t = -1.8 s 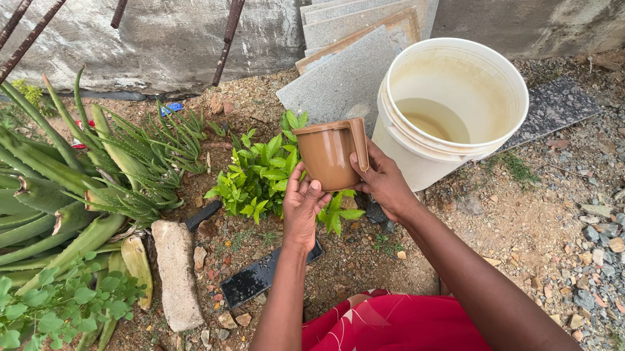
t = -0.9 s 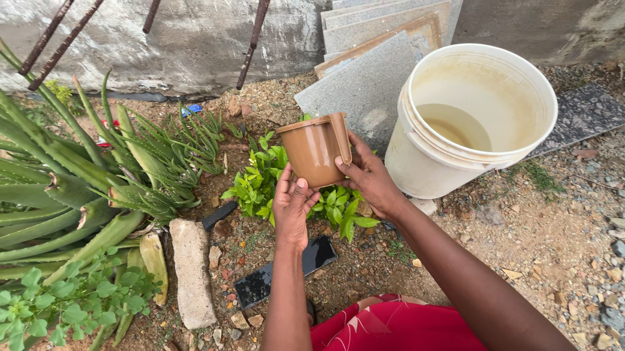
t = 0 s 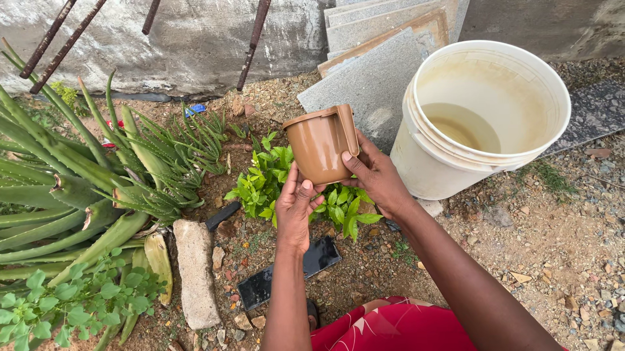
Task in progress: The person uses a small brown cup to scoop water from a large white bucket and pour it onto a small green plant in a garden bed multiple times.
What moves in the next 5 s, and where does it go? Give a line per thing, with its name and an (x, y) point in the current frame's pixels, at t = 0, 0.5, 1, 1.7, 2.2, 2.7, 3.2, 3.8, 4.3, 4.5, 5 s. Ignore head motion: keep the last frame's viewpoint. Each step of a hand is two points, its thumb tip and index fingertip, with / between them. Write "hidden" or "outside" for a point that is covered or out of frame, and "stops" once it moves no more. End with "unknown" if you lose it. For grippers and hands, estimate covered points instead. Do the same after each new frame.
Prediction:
brown plastic cup: (321, 146) (333, 143) (343, 142) (360, 138) (359, 137) (357, 137) (359, 137) (363, 137) stops
left hand: (311, 182)/(298, 162) (320, 181)/(307, 160) (328, 182)/(317, 158) (343, 179)/(332, 156) (341, 179)/(330, 156) (339, 180)/(329, 158) (340, 180)/(331, 157) (345, 181)/(335, 158) (346, 182)/(337, 158) (346, 182)/(337, 158) (340, 183)/(334, 162)
right hand: (345, 156)/(353, 129) (358, 153)/(362, 127) (369, 149)/(373, 127) (388, 144)/(387, 127) (387, 144)/(388, 127) (386, 143)/(382, 130) (387, 143)/(381, 132) (392, 142)/(389, 133) stops

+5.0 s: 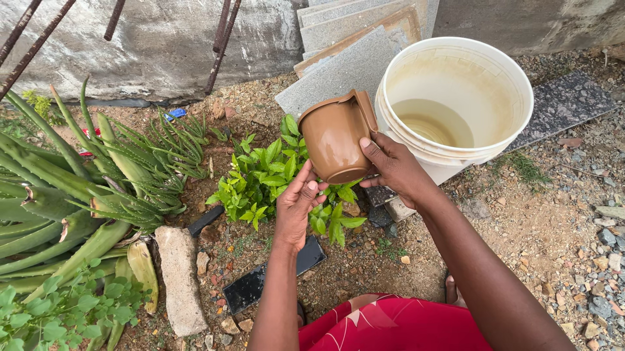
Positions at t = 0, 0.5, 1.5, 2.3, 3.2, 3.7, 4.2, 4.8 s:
brown plastic cup: (337, 138) (328, 154) (438, 119) (416, 136) (371, 59) (252, 130) (248, 138) (242, 142)
left hand: (314, 184)/(309, 163) (308, 186)/(297, 160) (354, 210)/(349, 195) (325, 232)/(317, 216) (368, 215)/(362, 201) (309, 199)/(311, 158) (278, 201)/(277, 163) (251, 204)/(256, 163)
right hand: (365, 141)/(366, 133) (350, 173)/(359, 128) (439, 119)/(446, 113) (419, 140)/(424, 132) (397, 40)/(404, 40) (253, 112)/(274, 117) (247, 124)/(270, 123) (239, 130)/(263, 123)

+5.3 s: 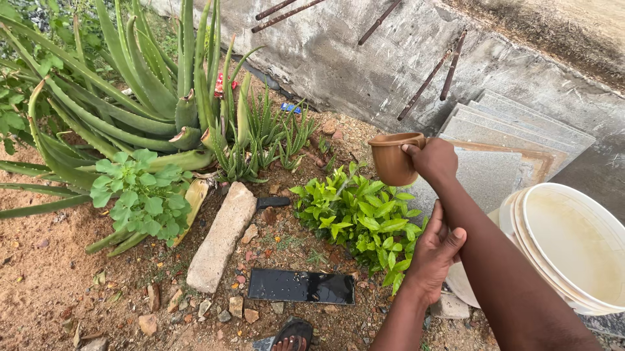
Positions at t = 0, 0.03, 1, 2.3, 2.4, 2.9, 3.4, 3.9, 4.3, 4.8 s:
brown plastic cup: (395, 159) (396, 158) (396, 151) (375, 144) (374, 144) (372, 143) (367, 141) (364, 136) (375, 141) (385, 145)
left hand: (465, 229)/(441, 200) (466, 231)/(443, 200) (473, 238)/(451, 199) (444, 222)/(428, 186) (443, 223)/(427, 188) (444, 222)/(428, 187) (438, 223)/(423, 188) (434, 223)/(422, 186) (444, 226)/(430, 193) (455, 229)/(440, 196)
right hand: (404, 148)/(423, 155) (404, 146)/(424, 154) (403, 136)/(421, 143) (380, 130)/(396, 133) (379, 131)/(396, 133) (374, 132)/(391, 132) (369, 131)/(389, 131) (367, 129)/(386, 128) (377, 132)/(396, 132) (388, 139)/(407, 136)

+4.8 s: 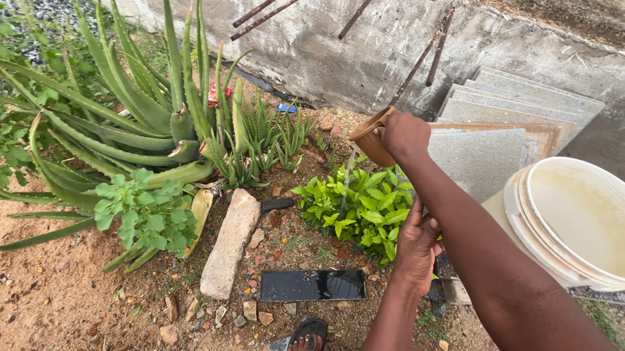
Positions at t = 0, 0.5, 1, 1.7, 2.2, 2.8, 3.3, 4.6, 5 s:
brown plastic cup: (373, 137) (375, 139) (373, 137) (367, 133) (366, 132) (365, 128) (366, 120) (370, 98) (383, 92)
left hand: (439, 219)/(427, 186) (444, 218)/(431, 187) (441, 218)/(429, 186) (437, 217)/(425, 185) (437, 216)/(426, 185) (437, 216)/(425, 185) (438, 215)/(426, 185) (439, 214)/(429, 183) (457, 231)/(446, 197)
right hand: (376, 131)/(394, 126) (377, 134)/(396, 129) (373, 133)/(394, 128) (370, 131)/(388, 126) (371, 129)/(387, 126) (369, 126)/(386, 122) (370, 127)/(386, 120) (375, 111)/(382, 107) (387, 103)/(395, 99)

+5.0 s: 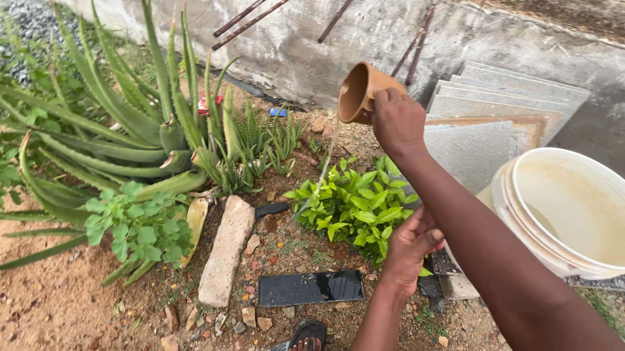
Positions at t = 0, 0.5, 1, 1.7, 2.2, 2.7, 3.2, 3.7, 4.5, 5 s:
brown plastic cup: (367, 94) (514, 160) (546, 229) (497, 231) (506, 218) (580, 193) (519, 198) (501, 197) (455, 194) (440, 197)
left hand: (444, 230)/(435, 196) (423, 233)/(417, 225) (422, 243)/(418, 240) (430, 245)/(427, 242) (442, 242)/(437, 241) outside unknown
right hand: (372, 105)/(379, 101) (532, 172)/(556, 177) (556, 227)/(562, 228) (500, 239)/(503, 234) (518, 227)/(522, 227) (605, 209)/(614, 214) (547, 212)/(554, 212) (528, 209)/(536, 212) (479, 194)/(490, 197) (456, 193)/(470, 193)

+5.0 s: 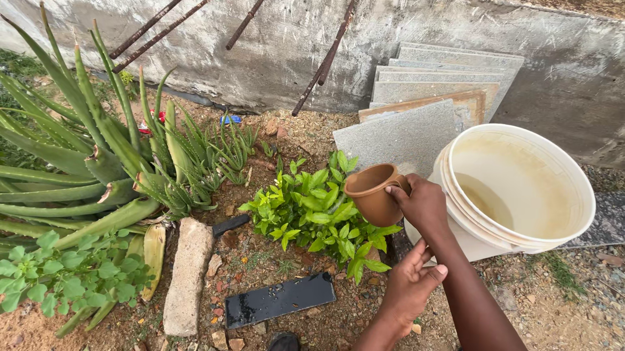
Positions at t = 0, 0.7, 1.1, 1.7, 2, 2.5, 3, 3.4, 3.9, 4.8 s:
brown plastic cup: (375, 195) (381, 195) (383, 193) (402, 186) (412, 185) (409, 188) (405, 189) stops
left hand: (444, 269)/(429, 237) (448, 275)/(438, 237) (451, 283)/(441, 245) (463, 306)/(459, 266) (469, 319)/(464, 278) (467, 317)/(463, 278) (464, 311)/(461, 277) stops
right hand: (388, 189)/(404, 186) (392, 189)/(408, 185) (395, 188)/(412, 186) (415, 179)/(432, 179) (426, 177)/(443, 180) (422, 179)/(440, 184) (417, 180)/(436, 182) stops

